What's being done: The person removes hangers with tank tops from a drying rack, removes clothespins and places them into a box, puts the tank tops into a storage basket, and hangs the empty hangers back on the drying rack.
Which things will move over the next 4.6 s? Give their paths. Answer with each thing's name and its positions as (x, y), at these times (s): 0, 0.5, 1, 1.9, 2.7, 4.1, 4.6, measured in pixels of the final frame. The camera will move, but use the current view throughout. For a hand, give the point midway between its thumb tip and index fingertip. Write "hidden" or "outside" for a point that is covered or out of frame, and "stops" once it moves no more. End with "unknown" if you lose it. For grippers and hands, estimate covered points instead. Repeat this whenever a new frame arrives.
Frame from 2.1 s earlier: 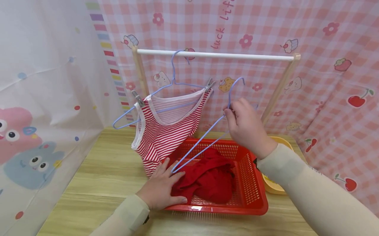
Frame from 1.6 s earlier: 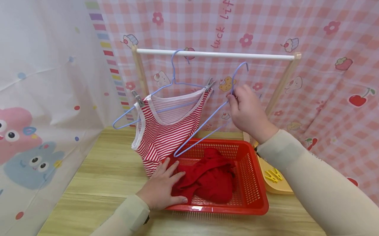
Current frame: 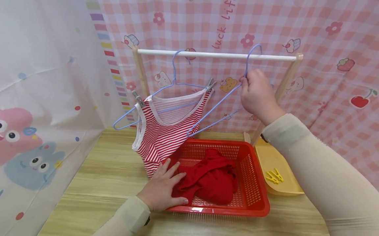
right hand: (239, 82) (238, 87) (238, 88) (241, 90) (242, 114) (244, 148) (242, 155)

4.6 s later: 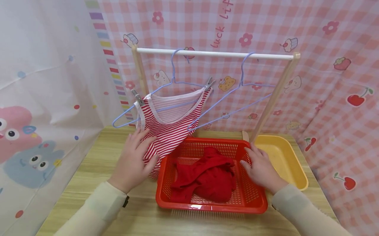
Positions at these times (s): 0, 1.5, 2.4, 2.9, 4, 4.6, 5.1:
left hand: (157, 145) (145, 105) (146, 107) (146, 106) (138, 107) (135, 108) (133, 109)
right hand: (240, 153) (238, 164) stops

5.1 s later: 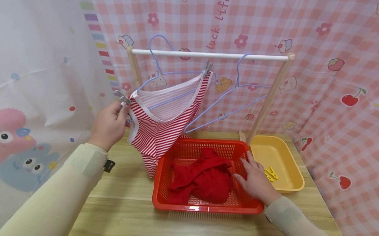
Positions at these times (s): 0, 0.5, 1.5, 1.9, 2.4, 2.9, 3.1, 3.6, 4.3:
red striped tank top clipped to a hanger: (165, 123) (165, 124) (165, 130) (166, 133) (167, 138) (168, 140) (169, 141) (171, 144) (173, 146)
left hand: (129, 111) (131, 111) (133, 119) (133, 124) (134, 133) (136, 139) (137, 141) (138, 147) (139, 155)

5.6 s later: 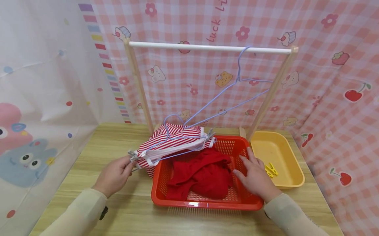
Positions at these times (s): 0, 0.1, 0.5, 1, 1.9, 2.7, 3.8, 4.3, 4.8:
red striped tank top clipped to a hanger: (172, 142) (172, 142) (171, 143) (171, 143) (174, 145) (180, 145) (188, 144) (191, 146) (194, 148)
left hand: (138, 162) (138, 162) (136, 165) (137, 166) (142, 167) (150, 167) (159, 168) (166, 169) (170, 170)
right hand: (234, 162) (234, 162) (234, 161) (234, 162) (233, 162) (235, 159) (238, 156) (240, 156) (243, 156)

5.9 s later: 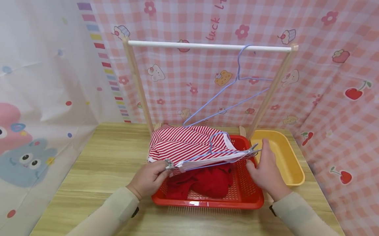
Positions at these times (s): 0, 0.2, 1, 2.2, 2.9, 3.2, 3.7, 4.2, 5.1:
right hand: (253, 147) (251, 138) (213, 129) (208, 134) (211, 136) (211, 132) (211, 129) (211, 127) (221, 145)

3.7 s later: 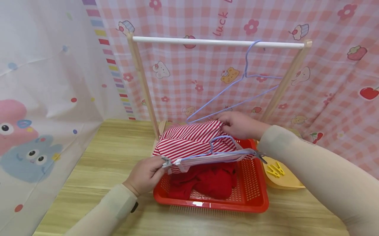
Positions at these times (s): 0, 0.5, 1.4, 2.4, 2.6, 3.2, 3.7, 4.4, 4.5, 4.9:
red striped tank top clipped to a hanger: (198, 143) (200, 143) (199, 153) (199, 153) (200, 153) (204, 152) (202, 155) stops
right hand: (216, 128) (216, 126) (227, 144) (219, 157) (224, 154) (233, 141) (233, 153) (220, 141) stops

